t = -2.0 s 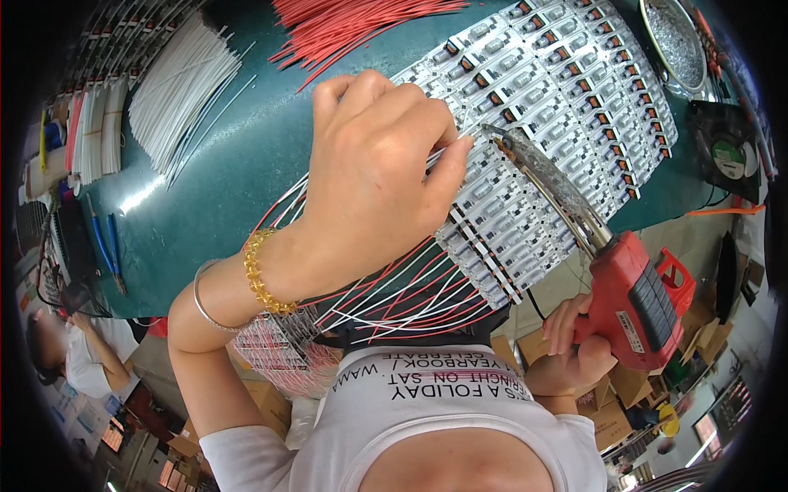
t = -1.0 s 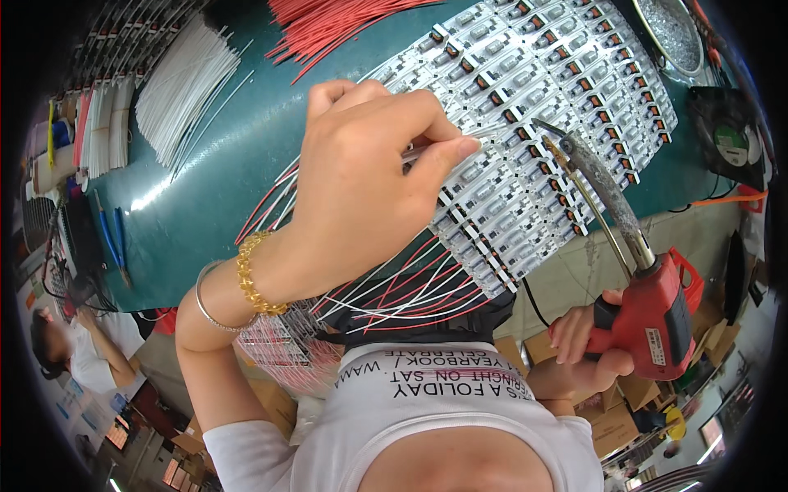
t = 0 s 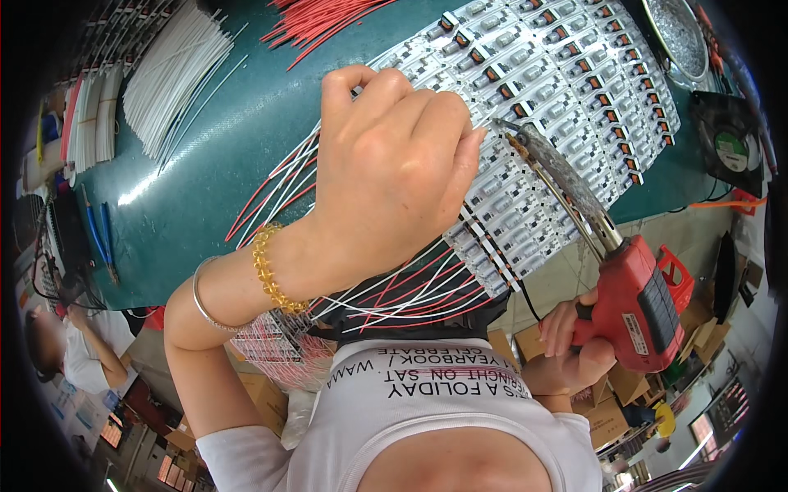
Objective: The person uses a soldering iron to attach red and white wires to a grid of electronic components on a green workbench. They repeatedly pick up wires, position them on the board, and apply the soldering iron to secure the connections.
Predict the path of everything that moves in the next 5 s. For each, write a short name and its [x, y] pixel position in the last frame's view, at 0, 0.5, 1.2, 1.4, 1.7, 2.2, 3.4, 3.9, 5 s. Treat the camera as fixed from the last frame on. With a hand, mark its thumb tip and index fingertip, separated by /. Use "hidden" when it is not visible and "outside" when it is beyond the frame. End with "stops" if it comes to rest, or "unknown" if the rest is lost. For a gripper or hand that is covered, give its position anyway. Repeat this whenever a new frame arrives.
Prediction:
red soldering gun: [621, 258] [638, 267] [616, 274] [627, 277] [634, 281] [611, 284] [619, 302] [651, 287] [642, 315]
left hand: [463, 131]/[451, 145] [463, 128]/[454, 136] [470, 151]/[460, 167] [467, 151]/[457, 167] [475, 156]/[468, 163] [480, 169]/[476, 174] [495, 184]/[496, 187] [293, 70]/[285, 41] [488, 215]/[490, 218]
right hand: [605, 352]/[584, 278] [617, 368]/[594, 273] [601, 361]/[582, 288] [604, 372]/[589, 282] [611, 379]/[591, 285] [596, 375]/[579, 300] [603, 389]/[593, 298] [623, 374]/[613, 286] [614, 394]/[601, 305]

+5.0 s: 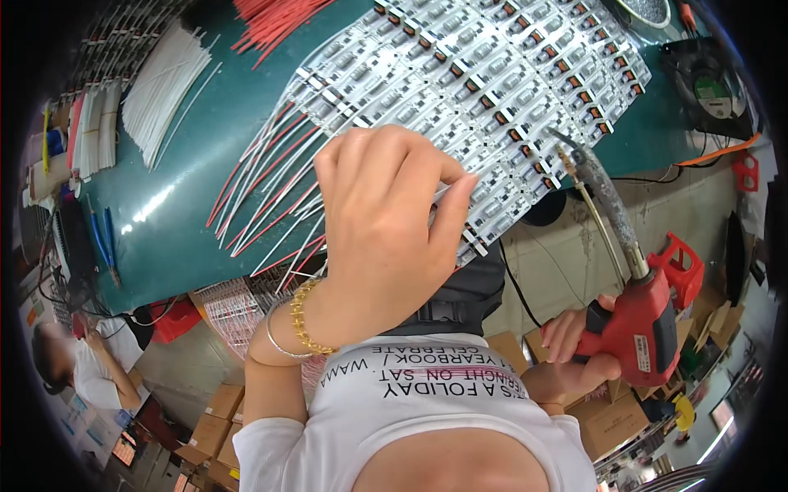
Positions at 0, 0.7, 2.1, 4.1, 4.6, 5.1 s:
red soldering gun: [642, 283] [613, 289] [619, 302] [624, 322] [644, 262] [632, 175]
left hand: [447, 180]/[445, 179] [446, 177]/[446, 180] [477, 180]/[474, 190] [495, 212]/[492, 219] [411, 128]/[403, 107] outside
right hand: [619, 376]/[596, 280] [602, 383]/[579, 292] [604, 403]/[589, 314] [597, 401]/[589, 323] [625, 346]/[608, 265] [619, 257]/[595, 216]

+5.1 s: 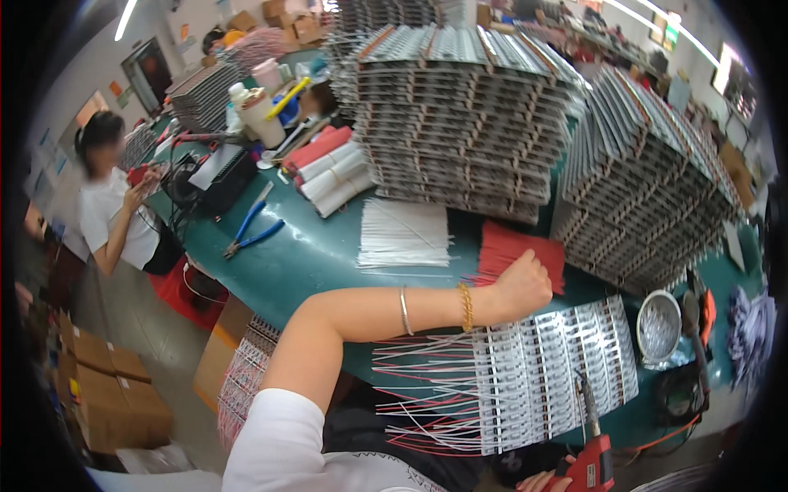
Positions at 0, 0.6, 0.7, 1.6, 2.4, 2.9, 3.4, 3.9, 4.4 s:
red soldering gun: [595, 440] [601, 448] [600, 449] [598, 420] [574, 401] [582, 411] [576, 417] [579, 420] [580, 428]
small bunch of red wires: [523, 256] [505, 224] [506, 213] [484, 315] [488, 334] [487, 334] [482, 334] stops
left hand: [532, 295]/[531, 289] [546, 269]/[540, 263] [518, 275]/[515, 269] [509, 318]/[503, 314] [505, 329]/[498, 325] [503, 326]/[499, 323] [510, 335]/[508, 332] [511, 335]/[508, 333] [514, 341]/[511, 339]
right hand: [567, 481]/[562, 460] [566, 486]/[575, 460] [564, 487]/[573, 460] [569, 473]/[577, 434] [563, 444]/[554, 430] [568, 454]/[559, 429] [565, 459]/[551, 441] [562, 460]/[554, 439] [566, 470]/[556, 443]

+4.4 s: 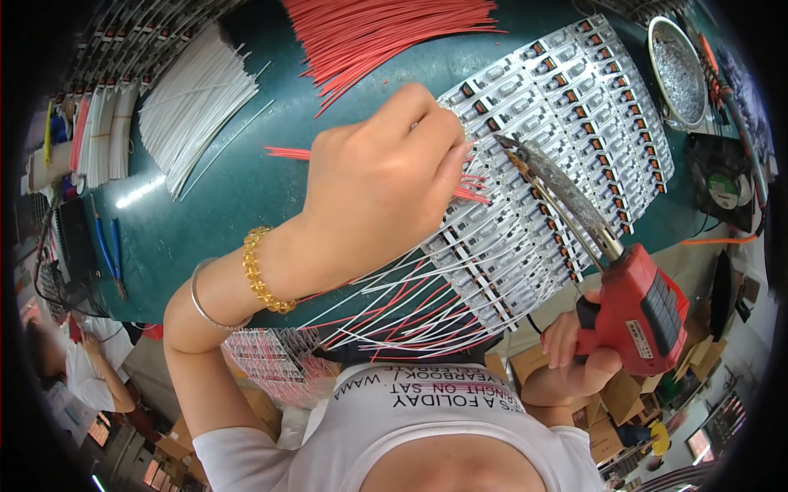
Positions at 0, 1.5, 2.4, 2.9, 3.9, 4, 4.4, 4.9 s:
red soldering gun: [619, 263] [620, 273] [597, 282] [597, 280] [616, 297] [608, 296] [606, 295] [621, 301]
small bunch of red wires: [388, 172] [381, 168] [397, 192] [400, 194] [409, 202] [409, 204] [407, 204] [415, 207]
left hand: [449, 145]/[442, 145] [432, 159]/[431, 153] [456, 169]/[450, 168] [462, 171]/[451, 167] [458, 183]/[455, 178] [456, 183]/[453, 181] [457, 183]/[455, 181] [465, 184]/[458, 180]
right hand: [614, 362]/[587, 279] [608, 367]/[587, 282] [584, 372]/[574, 298] [586, 367]/[576, 287] [601, 380]/[585, 299] [599, 379]/[581, 301] [590, 380]/[575, 308] [603, 391]/[589, 301]

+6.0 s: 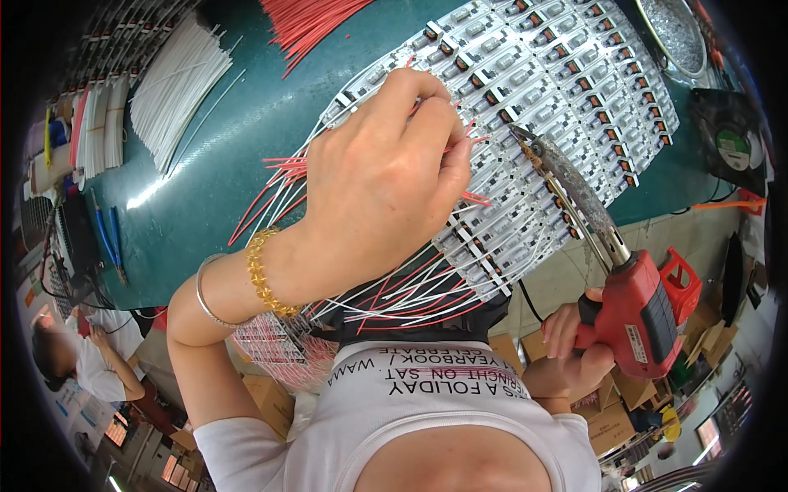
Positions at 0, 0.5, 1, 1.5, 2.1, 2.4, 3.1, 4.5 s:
red soldering gun: [624, 269] [634, 281] [612, 284] [612, 285] [620, 298] [610, 291] [615, 293] [612, 312]
small bunch of red wires: [388, 170] [405, 154] [404, 166] [405, 168] [417, 187] [416, 182] [416, 181] [427, 193]
left hand: [450, 140]/[442, 139] [429, 150]/[424, 147] [472, 174]/[453, 176] [475, 173]/[453, 178] [475, 183]/[468, 188] [477, 181]/[471, 184] [479, 179]/[468, 183] [485, 192]/[484, 196]
right hand: [604, 363]/[590, 276] [608, 372]/[595, 283] [602, 381]/[587, 295] [599, 387]/[583, 304] [603, 393]/[587, 313] [602, 384]/[584, 309] [600, 383]/[592, 293] [588, 376]/[589, 309]

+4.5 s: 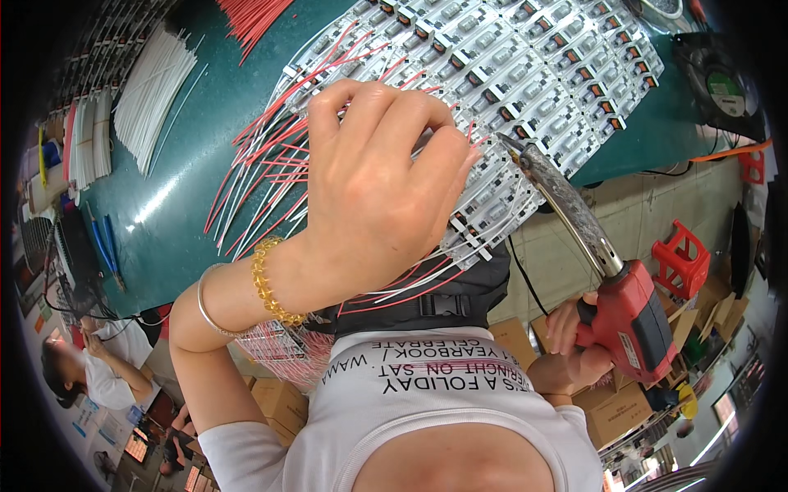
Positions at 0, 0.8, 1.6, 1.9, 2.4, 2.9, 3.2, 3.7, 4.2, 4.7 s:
red soldering gun: [617, 278] [754, 218] [632, 291] [621, 289] [633, 298] [623, 298] [607, 301] [642, 286] [646, 253] [653, 277]
small bunch of red wires: [388, 157] [392, 157] [390, 160] [399, 159] [394, 160] [401, 164] [404, 164] hidden hidden hidden
small bunch of red wires: hidden hidden hidden hidden hidden hidden hidden hidden outside [424, 102]
left hand: [452, 151]/[448, 152] [447, 153]/[442, 153] [473, 163]/[471, 163] [476, 163]/[477, 167] [479, 161]/[475, 167] [486, 177]/[490, 179] [482, 177]/[486, 179] [461, 156]/[458, 148] outside [410, 110]/[390, 107]
right hand: [596, 353]/[591, 277] [700, 219]/[704, 185] [613, 379]/[599, 297] [613, 380]/[595, 296] [606, 396]/[596, 301] [610, 391]/[597, 308] [603, 367]/[595, 304] [621, 372]/[611, 279] [627, 338]/[613, 263] [629, 367]/[615, 281]

